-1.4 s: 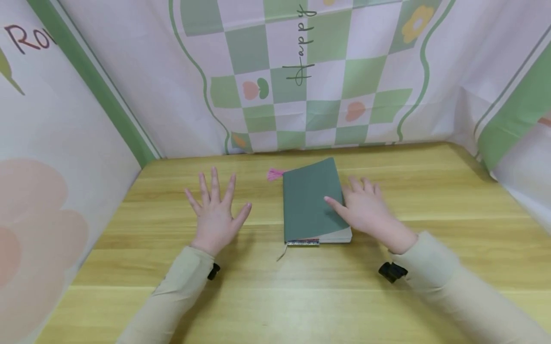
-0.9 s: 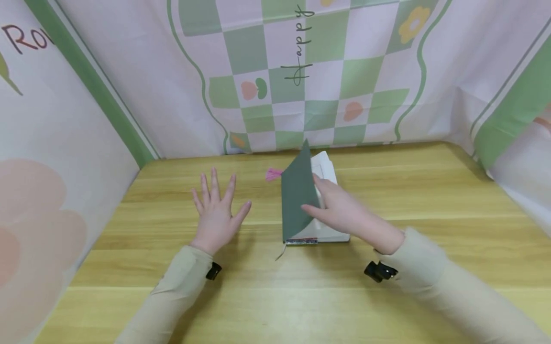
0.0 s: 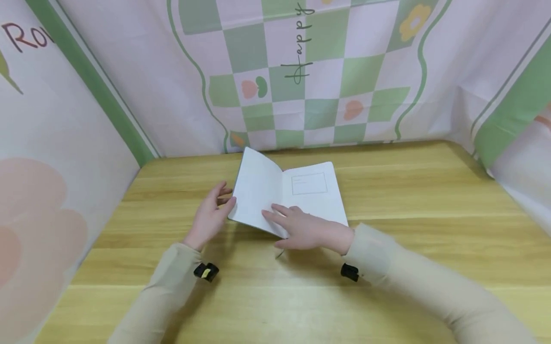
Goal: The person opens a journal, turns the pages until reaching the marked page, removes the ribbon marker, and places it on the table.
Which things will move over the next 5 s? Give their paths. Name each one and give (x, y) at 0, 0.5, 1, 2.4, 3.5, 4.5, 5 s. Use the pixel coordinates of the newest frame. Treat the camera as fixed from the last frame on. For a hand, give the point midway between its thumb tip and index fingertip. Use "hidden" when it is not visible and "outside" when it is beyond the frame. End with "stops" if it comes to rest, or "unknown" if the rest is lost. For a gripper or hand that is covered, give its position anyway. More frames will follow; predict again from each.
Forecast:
left hand: (243, 189) (238, 203) (244, 215) (245, 216) (245, 217) (244, 216) (240, 212)
right hand: (280, 228) (277, 240) (289, 233) (332, 181) (329, 174) (285, 200) (281, 231)

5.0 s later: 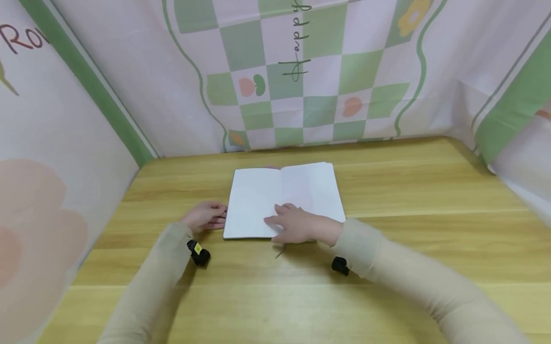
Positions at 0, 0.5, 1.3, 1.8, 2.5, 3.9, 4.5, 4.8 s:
red bookmark with pink tassel: hidden hidden (302, 231) (302, 231) (302, 231) (299, 204) stops
right hand: (280, 230) (283, 234) (316, 216) (323, 186) (278, 211) (298, 182) (326, 176) (321, 180)

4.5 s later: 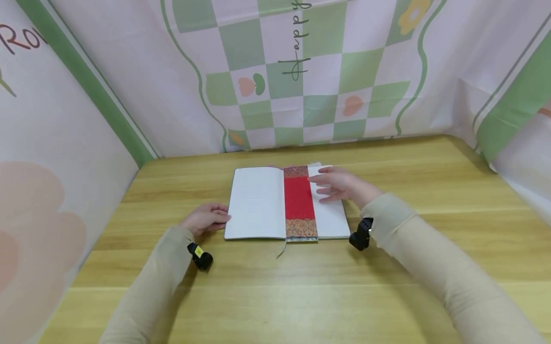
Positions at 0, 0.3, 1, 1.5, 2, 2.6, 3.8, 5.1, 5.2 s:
red bookmark with pink tassel: (299, 201) (299, 201) (291, 201) (292, 201) (309, 196) (337, 179) (362, 194) stops
right hand: (326, 175) (322, 180) (311, 183) (312, 181) (321, 174) (353, 159) (378, 178) (341, 186) (333, 191)

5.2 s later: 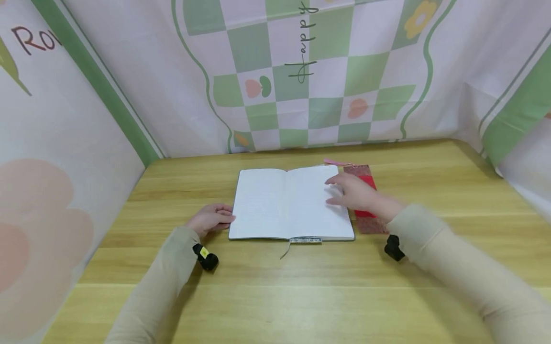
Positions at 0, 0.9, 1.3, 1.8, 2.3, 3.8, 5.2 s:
right hand: (338, 193) (327, 230) (329, 229) (335, 207) (320, 185) (284, 223) (328, 230)

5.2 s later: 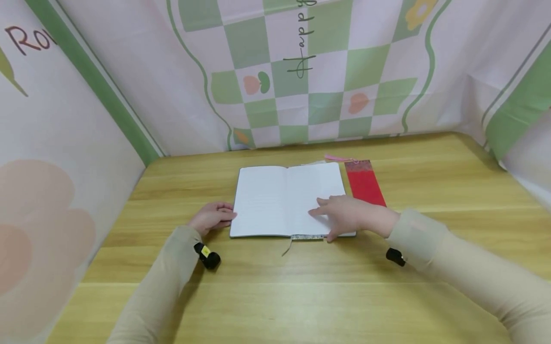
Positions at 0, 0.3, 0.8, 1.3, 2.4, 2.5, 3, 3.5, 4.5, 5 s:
right hand: (329, 227) (332, 228) (334, 228) (336, 226) (332, 192) (327, 190) (304, 187) (291, 214) (290, 229) (306, 216)

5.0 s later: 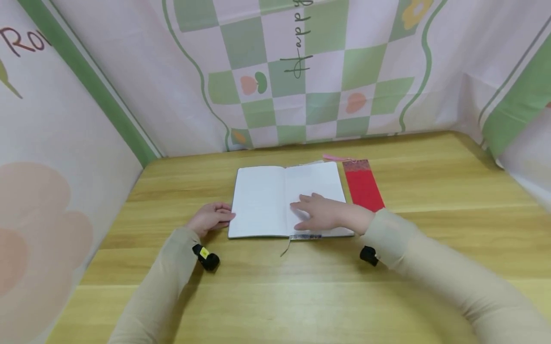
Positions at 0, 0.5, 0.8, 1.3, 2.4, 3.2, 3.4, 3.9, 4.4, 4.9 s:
right hand: (304, 217) (322, 220) (324, 224) (326, 227) (330, 228) (338, 202) (334, 196) (314, 185) (291, 200) (286, 214)

